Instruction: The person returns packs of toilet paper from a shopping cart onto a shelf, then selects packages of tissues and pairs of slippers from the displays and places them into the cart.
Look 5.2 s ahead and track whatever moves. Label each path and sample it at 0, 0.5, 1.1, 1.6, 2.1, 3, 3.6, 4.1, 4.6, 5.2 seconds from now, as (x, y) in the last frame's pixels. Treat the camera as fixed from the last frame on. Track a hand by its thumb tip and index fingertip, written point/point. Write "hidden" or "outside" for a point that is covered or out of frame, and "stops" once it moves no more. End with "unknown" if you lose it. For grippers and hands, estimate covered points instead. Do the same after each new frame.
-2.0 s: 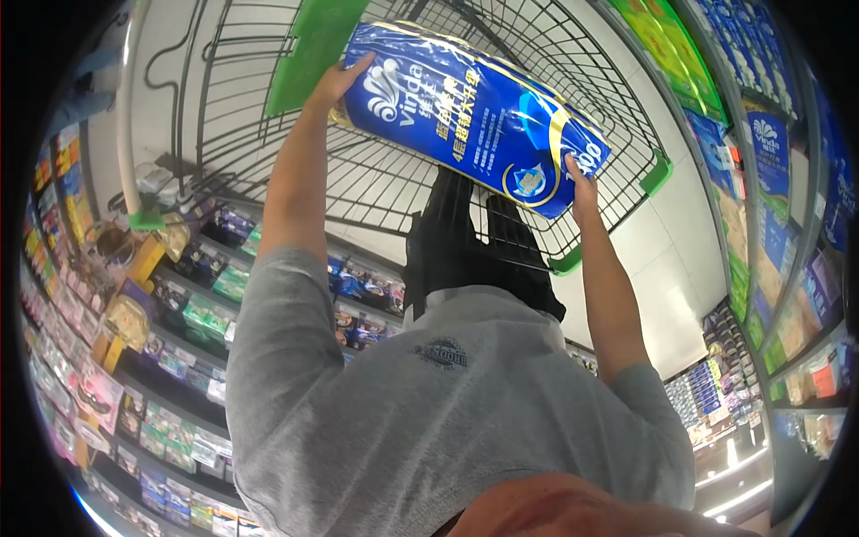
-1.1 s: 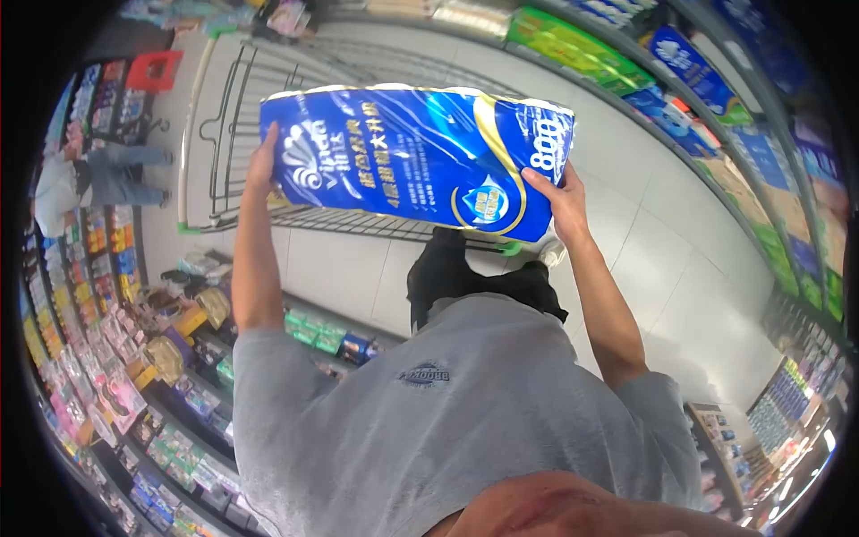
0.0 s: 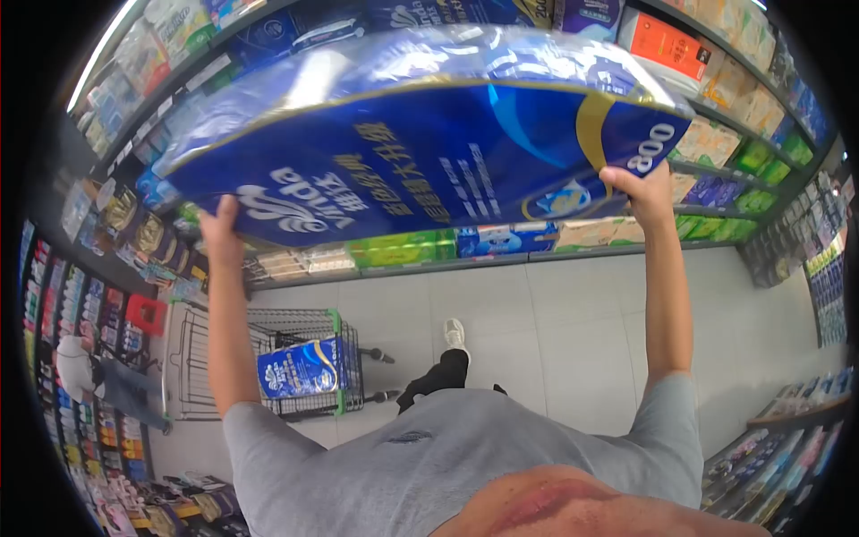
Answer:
blue Vinda toilet paper pack: (429, 141) (475, 73) (470, 23) (469, 32) (466, 35) (502, 51) (502, 51) (502, 51) hidden hidden
left hand: (228, 196)/(219, 177) (345, 59)/(347, 55) (375, 22)/(370, 14) (390, 33)/(386, 28) (404, 23)/(386, 23) (411, 25)/(393, 6) (421, 348)/(419, 357) (409, 302)/(406, 307) (416, 444)/(419, 451) (293, 381)/(289, 379)
right hand: (604, 172)/(615, 135) (593, 75)/(605, 59) (574, 23)/(578, 17) (555, 30)/(560, 24) (546, 30)/(555, 22) (532, 20)/(551, 11) (563, 279)/(563, 284) (468, 227)/(468, 230) (571, 359)/(568, 358) (382, 302)/(385, 302)

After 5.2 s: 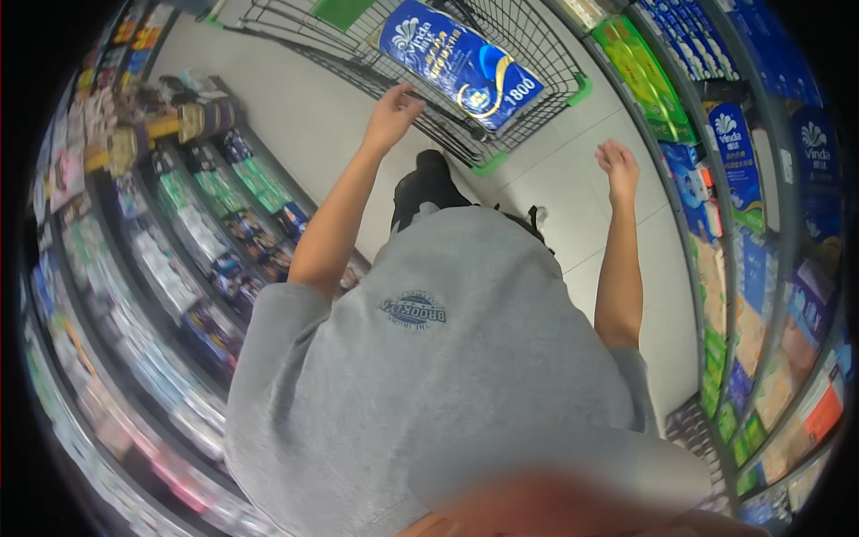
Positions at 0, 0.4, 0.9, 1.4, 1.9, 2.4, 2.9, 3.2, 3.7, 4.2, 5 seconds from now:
blue Vinda toilet paper pack: (459, 64) (466, 70) (465, 84) (462, 83) (448, 63) outside (702, 64) (669, 69) (716, 118) (741, 110) (740, 78)
left hand: (419, 105)/(413, 90) (399, 43)/(386, 34) (414, 29)/(401, 29) (418, 32)/(410, 34) (395, 6)/(384, 3) outside unknown
right hand: (607, 147)/(606, 144) (493, 104)/(512, 110) (507, 99)/(527, 109) (508, 95)/(522, 103) (509, 86)/(519, 93) (602, 64)/(640, 81) (729, 281)/(757, 298) (722, 220)/(740, 229) (746, 275)/(759, 278) (783, 255)/(792, 255) (797, 191)/(803, 192)

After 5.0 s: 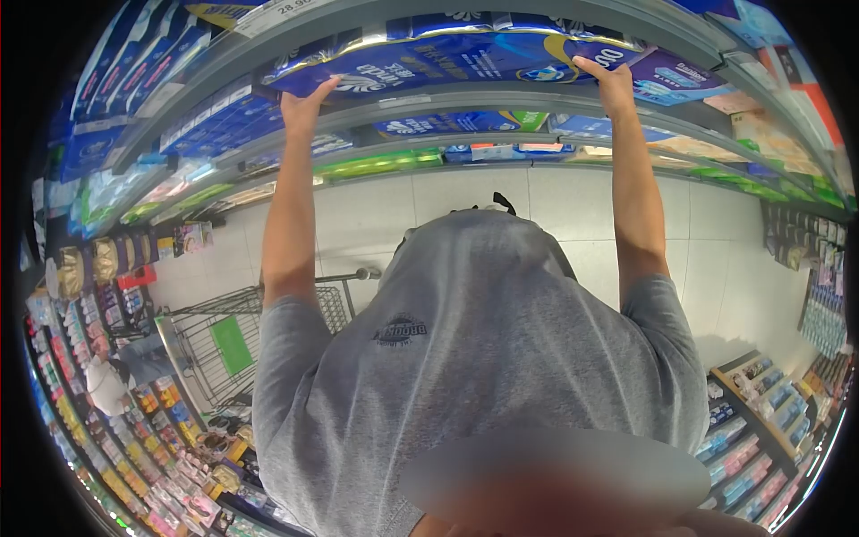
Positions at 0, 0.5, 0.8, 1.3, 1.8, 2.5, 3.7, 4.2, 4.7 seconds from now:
blue Vinda toilet paper pack: (456, 56) (457, 62) (452, 65) (602, 21) stops
wire shopping cart with green trim: (248, 342) (248, 342) (248, 342) (248, 342) (248, 342) (248, 342) (289, 417) (375, 414) (492, 425)
left hand: (337, 84)/(318, 73) (348, 80)/(332, 70) (356, 77)/(337, 68) (395, 265)/(389, 261) (422, 222)/(419, 232) (436, 344)/(436, 351) (385, 349)/(374, 342) (422, 342)/(413, 336) (500, 346)/(488, 344)
right hand: (578, 63)/(584, 50) (578, 67)/(583, 55) (578, 65)/(587, 54) (538, 234)/(546, 236) (586, 204)/(586, 207) (576, 285)/(579, 288) (557, 365)/(558, 362) (574, 396)/(572, 395) (617, 401)/(613, 399)

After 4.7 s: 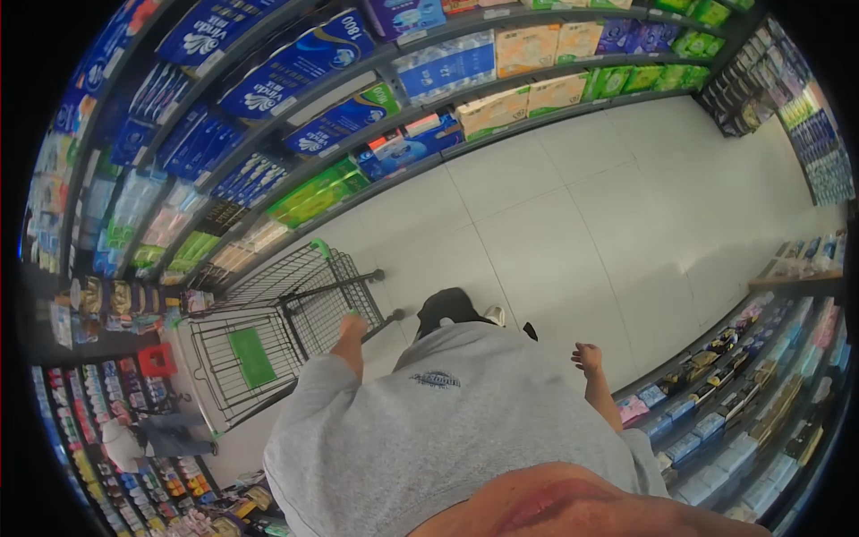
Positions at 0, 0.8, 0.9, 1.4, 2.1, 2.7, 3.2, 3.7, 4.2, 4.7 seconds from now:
wire shopping cart with green trim: (275, 338) (352, 283) (361, 274) (434, 262) (539, 225) (573, 205) (580, 186) (580, 177) (569, 175) (558, 179)
left hand: (361, 318)/(355, 322) (449, 282)/(445, 283) (464, 274)/(460, 275) (538, 228)/(532, 235) (630, 199)/(620, 202) (663, 194)/(654, 195) (670, 175)/(663, 177) (673, 164)/(665, 165) (676, 168)/(665, 161) (675, 171)/(659, 157)
right hand: (577, 344)/(576, 346) (657, 284)/(654, 288) (676, 268)/(673, 272) (685, 263)/(682, 268) (736, 223)/(732, 227) (732, 207)/(729, 211) (736, 171)/(733, 175) (722, 135)/(720, 139) (730, 136)/(728, 139) (731, 149)/(730, 153)

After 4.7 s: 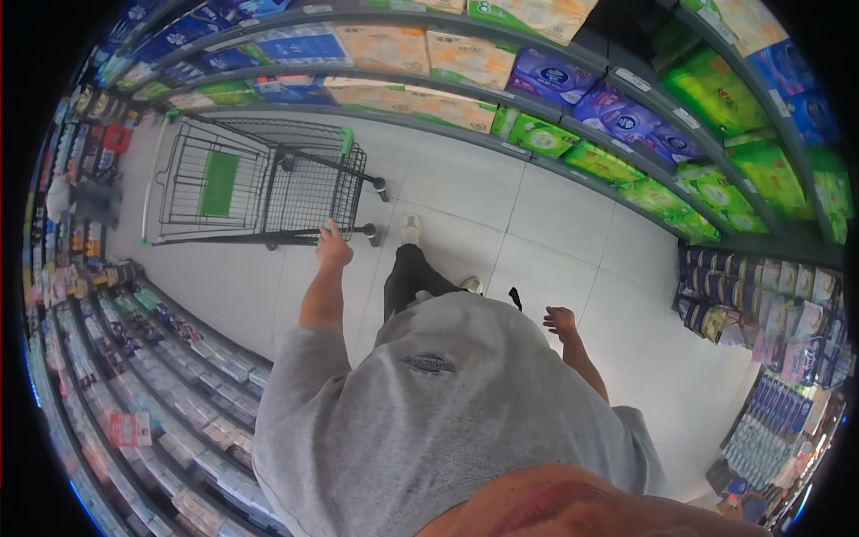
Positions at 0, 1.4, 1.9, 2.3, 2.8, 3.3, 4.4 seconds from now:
cream and green tissue package: (470, 59) (475, 60) (473, 60) (472, 64) (465, 73) (450, 35) (240, 169)
left hand: (345, 248)/(328, 220) (450, 45)/(435, 36) (448, 51)/(440, 40) (444, 61)/(439, 50) (429, 75)/(424, 65) (398, 38)/(393, 25) (200, 190)/(210, 188)
right hand: (547, 306)/(547, 309) (494, 61)/(526, 57) (494, 61)/(509, 60) (495, 69)/(505, 65) (494, 81)/(506, 75) (486, 47)/(501, 39) (234, 130)/(247, 134)

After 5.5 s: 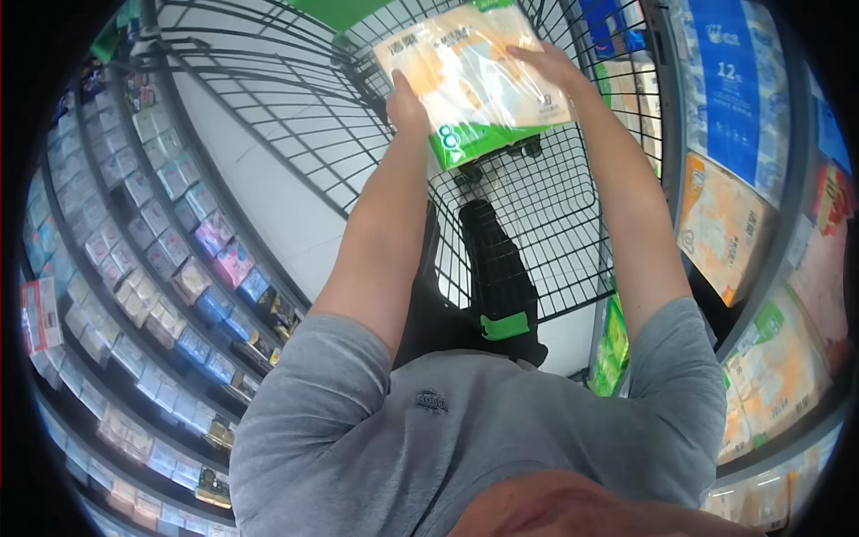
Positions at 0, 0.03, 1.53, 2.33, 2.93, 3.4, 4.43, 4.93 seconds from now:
wire shopping cart with green trim: (429, 134) (429, 134) (470, 86) (476, 36) (470, 30) (459, 20) (408, 1) (408, 1)
cream and green tissue package: (472, 81) (473, 79) (486, 50) stops
left hand: (395, 74)/(414, 87) (396, 70)/(415, 81) (408, 273)/(395, 236) (387, 228)/(373, 185) (386, 218)/(368, 168) (458, 250)/(420, 213) (594, 261)/(600, 227) (691, 257)/(699, 242)
right hand: (508, 52)/(516, 50) (508, 49)/(516, 46) (515, 353)/(509, 359) (536, 355)/(533, 353) (550, 353)/(547, 349) (559, 340)/(557, 337) (587, 318)/(582, 316) (677, 282)/(679, 284)

